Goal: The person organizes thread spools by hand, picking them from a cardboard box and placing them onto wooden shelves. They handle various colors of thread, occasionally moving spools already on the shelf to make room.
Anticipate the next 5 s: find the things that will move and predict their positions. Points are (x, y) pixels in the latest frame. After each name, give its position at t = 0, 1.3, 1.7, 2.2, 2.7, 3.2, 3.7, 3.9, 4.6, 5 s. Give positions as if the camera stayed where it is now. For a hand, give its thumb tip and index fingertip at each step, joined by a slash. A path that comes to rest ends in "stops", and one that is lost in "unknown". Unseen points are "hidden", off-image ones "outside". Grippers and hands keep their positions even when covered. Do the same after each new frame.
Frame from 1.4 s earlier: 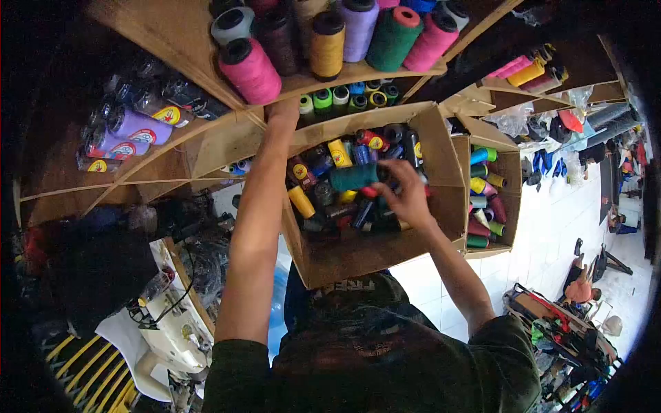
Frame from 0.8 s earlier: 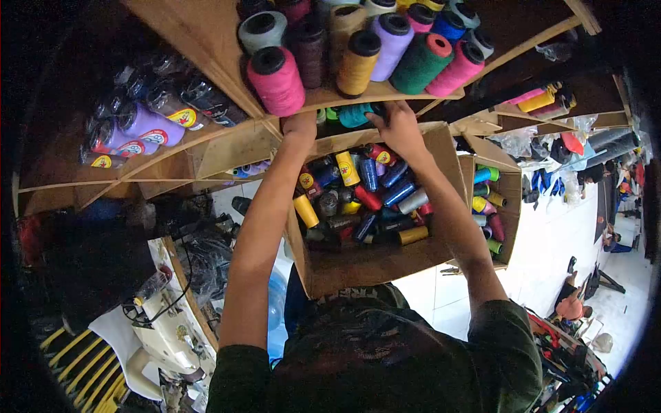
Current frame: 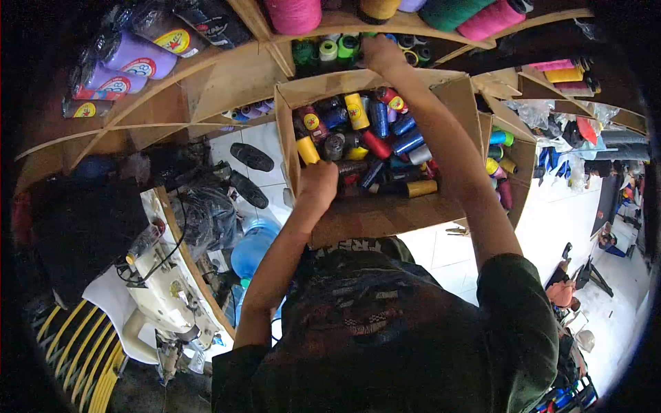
grey-green thread spool: (351, 167) (354, 171) (315, 122) (330, 55) hidden hidden hidden hidden hidden hidden
cream thread spool: hidden hidden hidden (386, 86) (343, 55) hidden hidden hidden hidden hidden
left hand: (329, 176)/(326, 174) (340, 197)/(336, 169) (302, 150)/(287, 124) (324, 64)/(324, 35) (318, 64)/(318, 50) (319, 53)/(321, 48) (323, 63)/(318, 57) (318, 64)/(316, 58) (260, 155)/(255, 142) (283, 149)/(276, 132)
right hand: (360, 56)/(366, 47) (371, 191)/(374, 190) (365, 193)/(375, 186) (417, 99)/(423, 92) (348, 54)/(361, 46) (348, 57)/(347, 48) (342, 174)/(344, 171) (342, 195)/(343, 193) (321, 206)/(325, 192) (353, 71)/(361, 44)

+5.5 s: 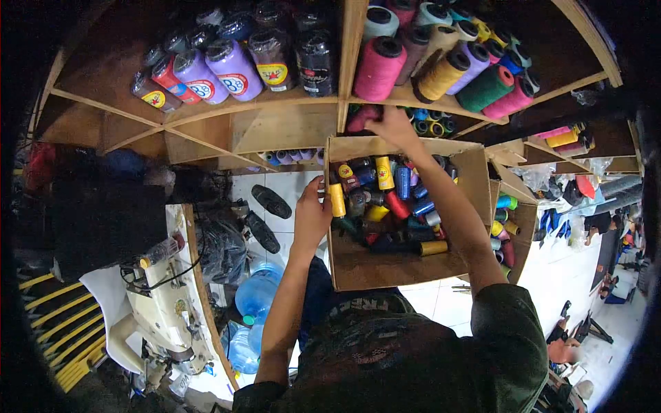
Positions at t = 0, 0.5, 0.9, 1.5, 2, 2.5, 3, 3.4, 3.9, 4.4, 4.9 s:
yellow wrapped thread spool: (384, 172) (384, 172) (384, 172) (384, 172) (384, 172) (384, 172) (384, 172) (384, 172) (381, 183) (313, 220) (242, 193)
left hand: (327, 195)/(322, 177) (327, 197)/(322, 180) (326, 195)/(322, 179) (325, 195)/(321, 180) (324, 198)/(322, 182) (322, 197)/(322, 185) (324, 206)/(324, 191) (321, 222)/(324, 210) (337, 233)/(333, 219) (323, 226)/(303, 198) (239, 193)/(237, 175)
right hand: (366, 122)/(377, 101) (352, 128)/(355, 106) (352, 128)/(362, 114) (353, 124)/(358, 119) (355, 128)/(356, 122) (352, 129)/(353, 118) (376, 125)/(381, 121) (387, 187)/(394, 189) (372, 203)/(382, 196) (345, 202)/(358, 194) (384, 209)/(374, 194)

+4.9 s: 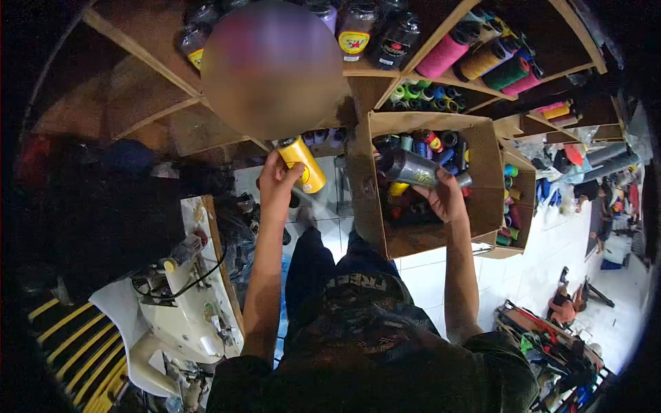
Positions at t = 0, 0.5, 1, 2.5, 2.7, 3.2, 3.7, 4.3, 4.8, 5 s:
yellow wrapped thread spool: (302, 165) (264, 124) (270, 124) hidden hidden hidden hidden hidden (282, 55) (282, 55)
dark grey wrapped thread spool: (410, 168) (307, 106) (312, 53) hidden hidden hidden hidden hidden hidden hidden
blue wrapped thread spool: (445, 175) (445, 175) (445, 175) (445, 175) (441, 176) (424, 180) (368, 167) (290, 147) (280, 156) (277, 158)
blue wrapped thread spool: (389, 153) (389, 153) (389, 153) (389, 153) (389, 153) (389, 153) (391, 150) (333, 134) (291, 102) (277, 92)
left hand: (301, 165)/(293, 147) (272, 125)/(258, 112) (285, 128)/(268, 116) (312, 106)/(307, 99) (334, 157)/(330, 149) (424, 192)/(414, 169) (375, 179)/(365, 161) (293, 149)/(291, 137) (282, 158)/(276, 149) (282, 160)/(272, 149)
right hand: (441, 170)/(424, 160) (309, 98)/(324, 94) (287, 39)/(295, 29) (440, 161)/(438, 154) (445, 181)/(442, 166) (430, 187)/(426, 176) (388, 154)/(395, 143) (354, 135)/(359, 112) unknown

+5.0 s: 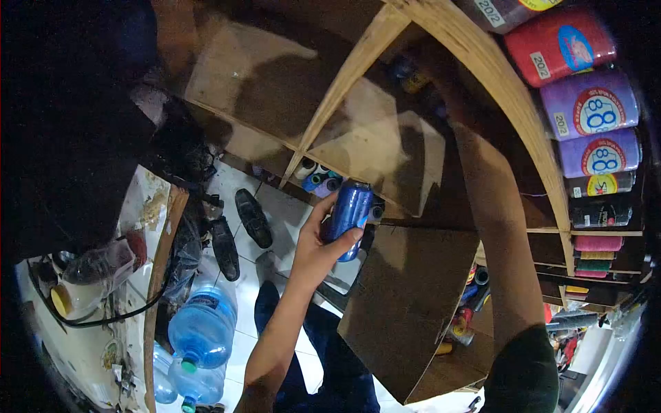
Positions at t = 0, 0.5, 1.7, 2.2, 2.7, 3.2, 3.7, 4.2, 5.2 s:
blue wrapped thread spool: (349, 219) (341, 229) (352, 217) (355, 207) (382, 150) hidden hidden hidden hidden
blue wrapped thread spool: (445, 123) (407, 66) stops
silver-grey wrapped thread spool: (463, 331) (463, 331) (463, 331) (463, 331) (463, 331) (463, 331) (463, 331) (463, 331) (419, 313)
left hand: (362, 231)/(341, 195) (354, 244)/(332, 207) (360, 230)/(335, 192) (362, 223)/(337, 184) (362, 160)/(360, 142) (370, 197)/(327, 164) (354, 211)/(323, 171) (478, 321)/(489, 291) (488, 328)/(483, 315)

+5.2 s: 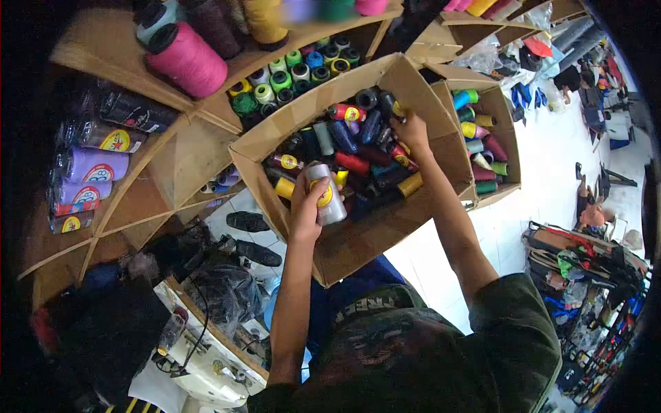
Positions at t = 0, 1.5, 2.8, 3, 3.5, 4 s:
silver-grey wrapped thread spool: (324, 193) (186, 210) (183, 177) (187, 117) (185, 103) (186, 104)
black thread spool with yellow label: (393, 107) (201, 96) stops
left hand: (325, 180)/(322, 169) (192, 209)/(178, 207) (188, 187)/(157, 194) (198, 186)/(167, 190) (216, 205)/(189, 201) (218, 225)/(206, 217)
right hand: (391, 120)/(403, 112) (172, 123)/(161, 104) (180, 176)/(171, 161) (176, 115)/(165, 98) (173, 99)/(159, 90) (222, 184)/(212, 185)

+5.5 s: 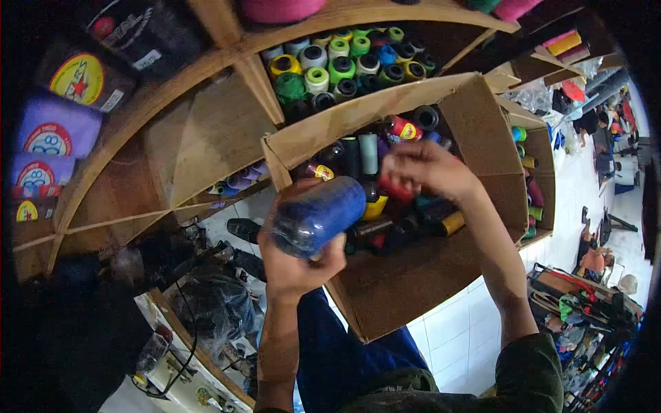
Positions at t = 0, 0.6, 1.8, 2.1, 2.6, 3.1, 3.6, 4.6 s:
blue wrapped thread spool: (318, 215) (97, 277) (152, 127) (159, 108) (171, 94) (131, 142) hidden hidden
red thread spool with yellow label: (403, 129) (386, 151) (189, 88) (188, 90) (184, 93) (142, 133) hidden hidden
navy wrapped thread spool: hidden hidden hidden hidden hidden hidden (429, 158) (300, 214)
left hand: (339, 229)/(319, 190) (208, 217)/(193, 194) (175, 105)/(161, 104) (181, 97)/(166, 92) (191, 88)/(177, 84) (190, 152)/(183, 146) (361, 228)/(357, 198) (325, 224)/(290, 172)
right hand: (386, 165)/(386, 176) (388, 150)/(398, 120) (170, 78)/(173, 58) (173, 79)/(177, 62) (178, 83)/(182, 69) (171, 149)/(173, 134) (427, 150)/(441, 150) (426, 107)/(419, 112)

